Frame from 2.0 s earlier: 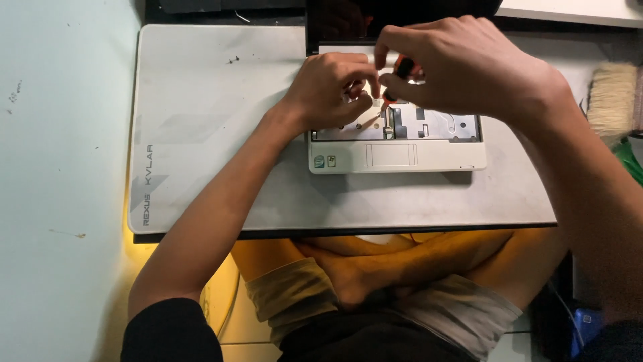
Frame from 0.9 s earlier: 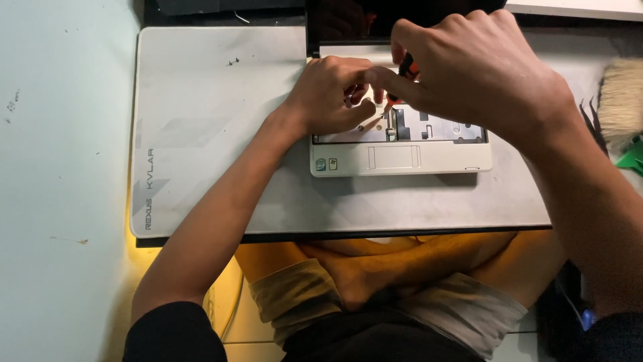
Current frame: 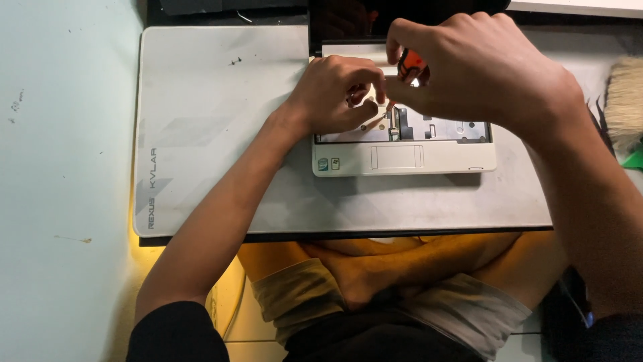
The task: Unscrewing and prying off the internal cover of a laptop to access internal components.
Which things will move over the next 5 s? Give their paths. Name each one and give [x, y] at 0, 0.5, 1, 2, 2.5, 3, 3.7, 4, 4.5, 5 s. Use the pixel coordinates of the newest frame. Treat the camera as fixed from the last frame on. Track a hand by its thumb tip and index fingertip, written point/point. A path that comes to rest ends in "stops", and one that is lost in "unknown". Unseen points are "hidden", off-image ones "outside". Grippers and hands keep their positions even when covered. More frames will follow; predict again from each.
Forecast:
orange and black screwdriver: [405, 76] [407, 79] [404, 81] [407, 77] [414, 76] [438, 43] [467, 39] [465, 38] [442, 54] [433, 56]
left hand: [374, 99]/[377, 104] [364, 88]/[379, 98] [358, 81]/[377, 80] [362, 91]/[380, 90] [363, 92]/[381, 93] [368, 100]/[384, 91] [394, 111]/[388, 105] [385, 113]/[393, 101] [381, 110]/[380, 105] [398, 109]/[392, 98]
right hand: [383, 82]/[406, 65] [401, 85]/[404, 59] [378, 67]/[410, 60] [390, 89]/[400, 57] [403, 82]/[401, 44] [430, 59]/[431, 35] [466, 40]/[473, 19] [465, 35]/[471, 23] [446, 55]/[447, 43] [439, 57]/[442, 46]

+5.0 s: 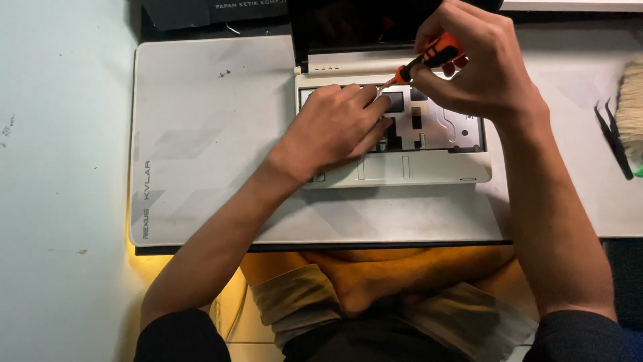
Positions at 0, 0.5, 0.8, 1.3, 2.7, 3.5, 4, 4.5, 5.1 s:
orange and black screwdriver: [419, 64] [421, 63] [420, 64] [421, 66] [421, 66] [442, 52] [434, 65] [417, 79] [423, 65]
small dark screw: hidden hidden hidden hidden hidden hidden hidden [377, 124] [365, 110]
left hand: [387, 118]/[381, 107] [376, 115]/[381, 106] [367, 117]/[371, 114] [373, 120]/[375, 111] [346, 84]/[354, 78] [307, 57]/[290, 63] [270, 29]/[257, 39] [278, 41]/[285, 43] [360, 108]/[351, 106]
right hand: [426, 65]/[427, 54] [427, 64]/[426, 53] [425, 65]/[426, 54] [425, 66]/[427, 53] [430, 66]/[429, 54] [440, 37]/[450, 32] [430, 38]/[440, 45] [415, 59]/[420, 59] [419, 40]/[432, 44]

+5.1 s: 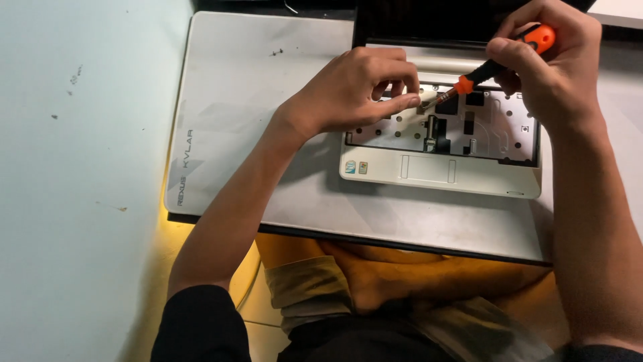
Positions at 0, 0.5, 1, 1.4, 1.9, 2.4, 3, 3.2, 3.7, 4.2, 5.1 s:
orange and black screwdriver: [488, 69] [486, 63] [492, 59] [492, 61] [500, 53] [541, 84] [577, 111] [569, 114] [570, 122] stops
small dark screw: [421, 108] [405, 84] [351, 64] [322, 53] [283, 39] stops
left hand: [416, 105]/[406, 102] [398, 84]/[394, 80] [280, 48]/[286, 45] [262, 39]/[279, 44] [388, 97]/[394, 89] [375, 56]/[373, 51] [382, 57]/[371, 54] [381, 53]/[373, 54] [405, 64]/[371, 54] [382, 47]/[371, 54] [413, 83]/[412, 61]
right hand: [487, 42]/[501, 49] [489, 31]/[504, 47] [493, 28]/[510, 37] [492, 30]/[510, 39] [506, 36]/[512, 41] unknown

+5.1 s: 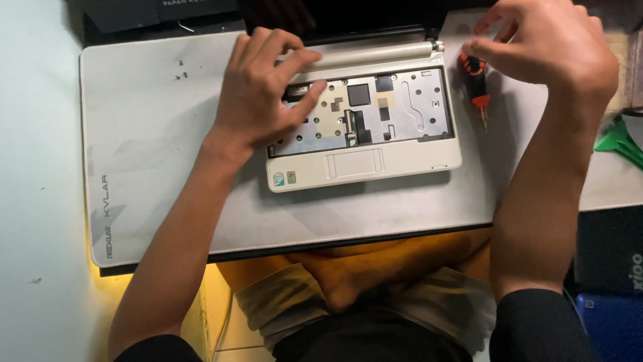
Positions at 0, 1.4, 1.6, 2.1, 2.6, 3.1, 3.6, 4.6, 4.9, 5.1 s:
orange and black screwdriver: [477, 85] [462, 50] [460, 49] [461, 49] [462, 49] [460, 55] [477, 69] [456, 74] stops
left hand: [321, 82]/[314, 60] [349, 139]/[363, 88] [350, 140]/[364, 88] [349, 139]/[363, 88] [350, 140]/[363, 87] [349, 139]/[363, 88] [360, 136]/[358, 82] [433, 146]/[436, 95] [434, 144]/[434, 96] [435, 144]/[430, 94]
right hand: [462, 47]/[480, 37] [456, 17]/[456, 16] [457, 17]/[457, 11] [458, 12]/[455, 23] [462, 15]/[462, 10] [457, 48]/[466, 14] [458, 34]/[526, 63] [434, 53]/[459, 49] [448, 61]/[461, 67] [445, 62]/[486, 74]

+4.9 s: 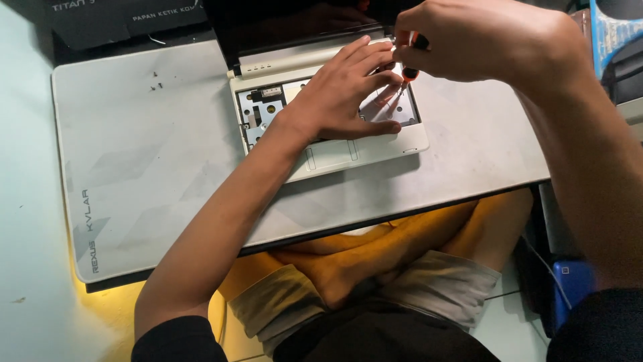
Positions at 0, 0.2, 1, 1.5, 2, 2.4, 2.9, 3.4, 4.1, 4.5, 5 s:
orange and black screwdriver: [413, 62] [417, 61] [424, 55] stops
right hand: [405, 53]/[418, 58] [403, 55]/[440, 62] [409, 55]/[432, 33] [399, 42]/[435, 48] [419, 47]/[421, 40] [412, 47]/[421, 29] [413, 59]/[412, 30] [408, 61]/[412, 29] [400, 52]/[418, 32] [413, 47]/[425, 30] [414, 51]/[425, 26]

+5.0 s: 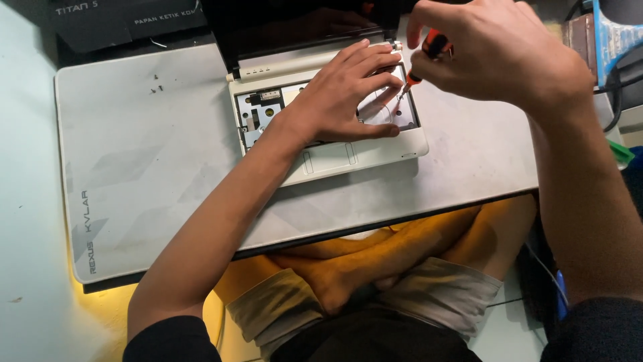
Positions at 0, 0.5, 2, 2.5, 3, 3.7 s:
orange and black screwdriver: [423, 62] [425, 56] [464, 9] [457, 16] [442, 26] [445, 23]
left hand: [400, 133]/[397, 89] [401, 133]/[397, 90] [415, 89]/[408, 77] [370, 98]/[392, 118] [388, 87]/[395, 90] [378, 90]/[379, 107]
right hand: [412, 55]/[423, 30] [409, 57]/[428, 30] [482, 2]/[479, 8] [459, 13]/[467, 23] [448, 16]/[461, 21] [448, 16]/[456, 14]

